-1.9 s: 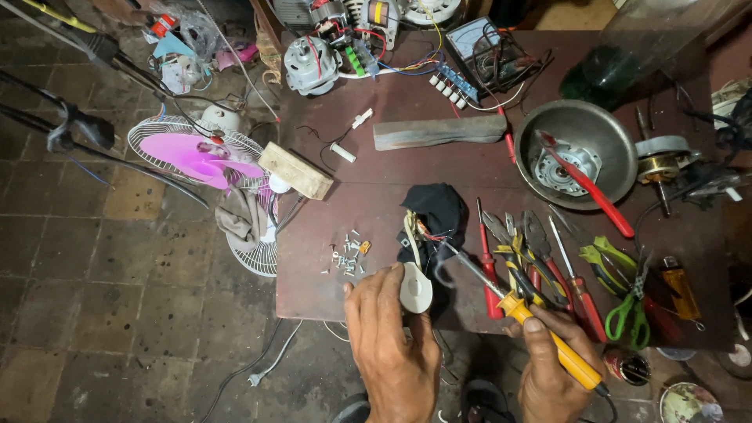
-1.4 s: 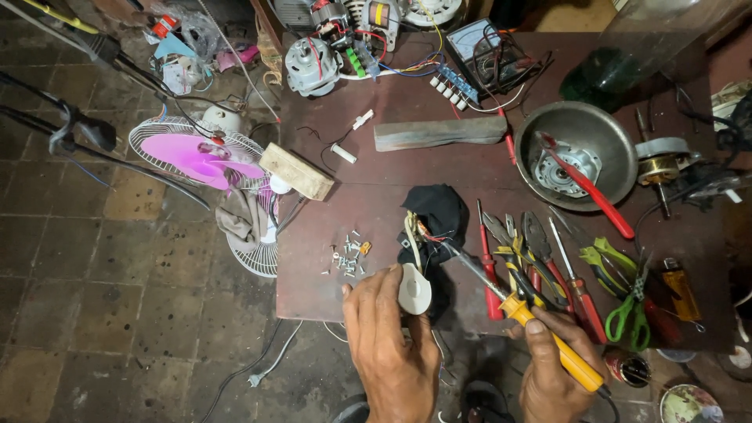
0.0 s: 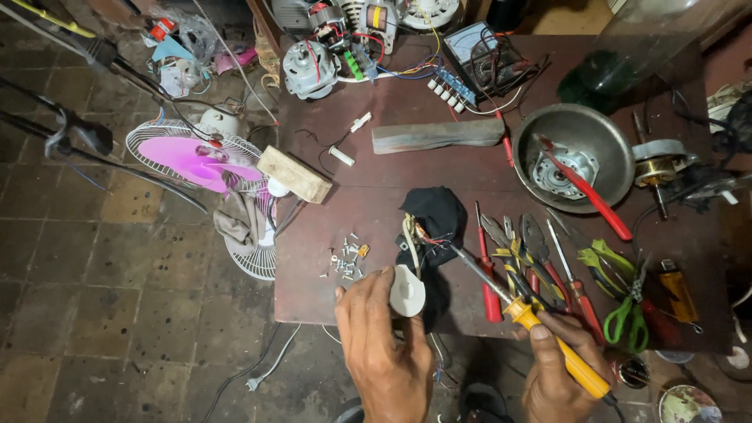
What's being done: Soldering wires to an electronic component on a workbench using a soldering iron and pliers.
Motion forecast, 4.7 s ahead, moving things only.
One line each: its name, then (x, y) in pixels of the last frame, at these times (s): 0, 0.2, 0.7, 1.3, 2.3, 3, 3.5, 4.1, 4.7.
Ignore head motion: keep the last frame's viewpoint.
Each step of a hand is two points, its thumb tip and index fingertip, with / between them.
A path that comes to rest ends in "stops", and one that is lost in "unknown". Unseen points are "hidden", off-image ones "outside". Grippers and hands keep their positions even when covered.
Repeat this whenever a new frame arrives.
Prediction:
white spoon-shaped plastic piece: (407, 293) (409, 291) (418, 287) stops
left hand: (411, 304)/(388, 272) (413, 304)/(392, 271) (413, 307)/(403, 267) stops

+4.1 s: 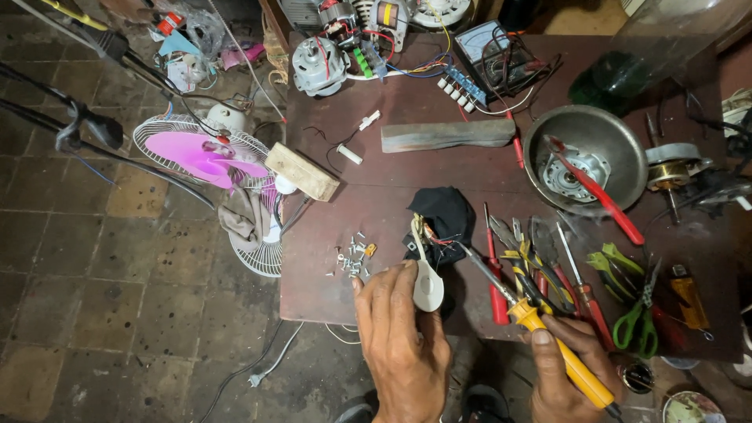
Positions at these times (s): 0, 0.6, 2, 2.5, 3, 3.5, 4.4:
yellow-handled soldering iron: (533, 323) (534, 324) (543, 306) stops
white spoon-shaped plastic piece: (428, 288) (428, 288) (428, 274) (429, 273) stops
left hand: (426, 304)/(413, 266) (427, 302)/(414, 266) (418, 294)/(412, 249) (417, 301)/(415, 249) (417, 299)/(415, 248) (421, 306)/(417, 246) (429, 311)/(422, 246)
right hand: (540, 330)/(546, 325) (538, 331)/(545, 325) (551, 312)/(552, 302) stops

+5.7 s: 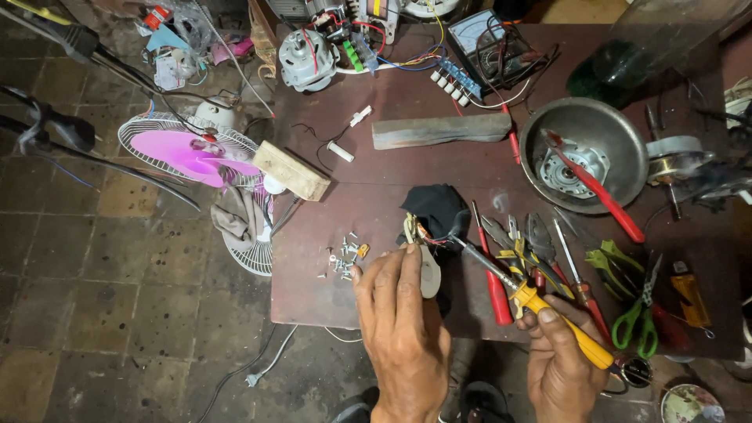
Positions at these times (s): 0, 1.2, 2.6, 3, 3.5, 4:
left hand: (423, 311)/(415, 249) (410, 301)/(407, 248) (414, 297)/(415, 243) (417, 301)/(416, 243) (417, 301)/(416, 242) (406, 300)/(403, 242)

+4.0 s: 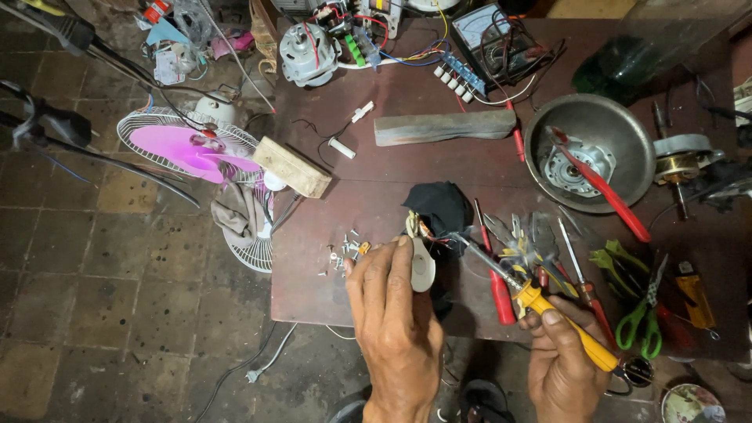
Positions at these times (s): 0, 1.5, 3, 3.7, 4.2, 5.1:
white spoon-shaped plastic piece: (422, 268) (418, 267) (395, 264) stops
left hand: (407, 300)/(405, 241) (409, 287)/(403, 242) (397, 278)/(376, 242) stops
right hand: (550, 315)/(552, 303) (556, 316)/(559, 301) (541, 320)/(553, 320) (540, 321)/(554, 313) (540, 322)/(554, 313) (560, 321)/(571, 304)

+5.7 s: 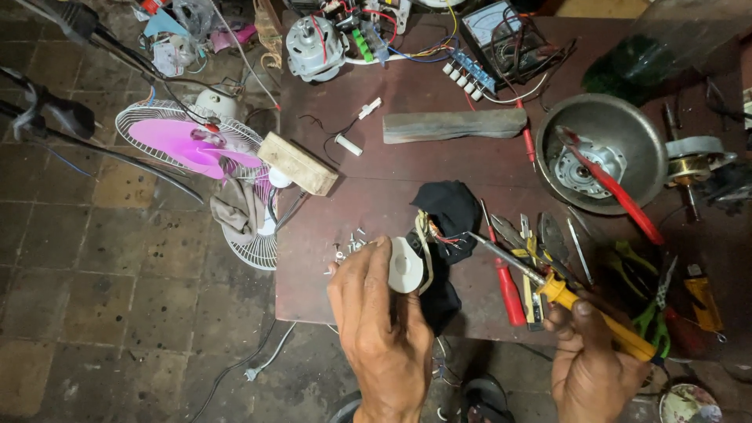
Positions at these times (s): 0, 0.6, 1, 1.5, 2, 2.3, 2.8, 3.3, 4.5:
yellow-handled soldering iron: (564, 297) (562, 296) (563, 296) (566, 296) (580, 304) (574, 305) (566, 303) stops
white spoon-shaped plastic piece: (404, 267) (403, 266) (404, 266) (404, 267) (402, 281) (419, 279) (431, 274) stops
left hand: (406, 280)/(386, 244) (405, 279)/(385, 244) (405, 279)/(384, 243) (403, 279)/(385, 244) (412, 293)/(382, 253) (419, 292)/(400, 252) (428, 287)/(418, 246) (430, 286)/(420, 247) (426, 287)/(424, 247)
right hand: (579, 300)/(582, 300) (578, 297)/(579, 308) (579, 299)/(575, 299) (581, 299)/(581, 304) (588, 314)/(599, 356) (591, 303)/(589, 310) (586, 301)/(588, 311) (586, 299)/(594, 309) (586, 297)/(588, 312)

